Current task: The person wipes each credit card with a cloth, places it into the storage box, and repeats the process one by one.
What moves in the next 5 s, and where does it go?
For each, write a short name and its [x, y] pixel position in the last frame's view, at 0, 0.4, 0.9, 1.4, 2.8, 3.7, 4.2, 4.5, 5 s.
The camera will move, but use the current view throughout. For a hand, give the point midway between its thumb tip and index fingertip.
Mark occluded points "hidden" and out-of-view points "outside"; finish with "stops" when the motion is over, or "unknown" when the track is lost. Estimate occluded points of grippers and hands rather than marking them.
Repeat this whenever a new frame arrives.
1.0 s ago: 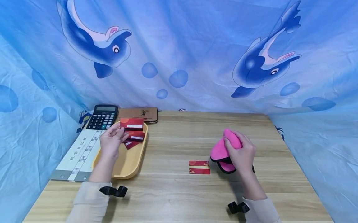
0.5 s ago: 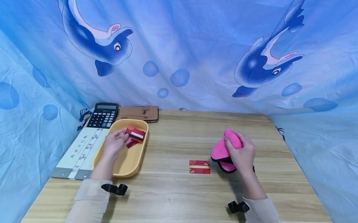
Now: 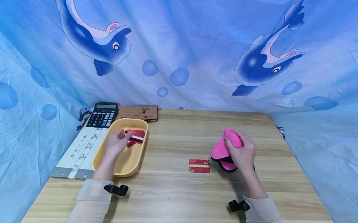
red credit card: [199, 166] [199, 166] [199, 166] [199, 166] [192, 148] [207, 125] [199, 136] [201, 135] [208, 127]
pink cloth with black trim: [225, 151] [226, 152] [228, 154] [230, 158] [223, 156] [200, 146] [205, 147] [210, 146] [200, 146]
left hand: [122, 131] [138, 125] [167, 137] [191, 158] [181, 144] [191, 131] [185, 133] [187, 134] [189, 132]
right hand: [227, 134] [228, 135] [231, 138] [233, 142] [224, 140] [194, 132] [203, 132] [209, 130] [195, 133]

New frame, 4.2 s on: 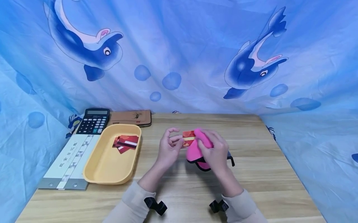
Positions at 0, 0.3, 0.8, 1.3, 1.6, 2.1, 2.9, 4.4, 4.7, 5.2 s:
red credit card: [192, 138] [195, 138] [201, 130] [185, 132] [185, 129] [182, 132] [189, 137] [190, 136] [177, 133] [145, 126]
pink cloth with black trim: [199, 149] [204, 148] [193, 149] [209, 145] [212, 146] [210, 146] [201, 149] [203, 148] [209, 149] [217, 152]
left hand: [179, 136] [180, 137] [182, 135] [170, 130] [171, 131] [171, 133] [178, 140] [177, 139] [164, 136] [133, 129]
right hand: [197, 135] [202, 133] [189, 135] [208, 130] [213, 129] [210, 131] [198, 134] [200, 133] [206, 133] [216, 135]

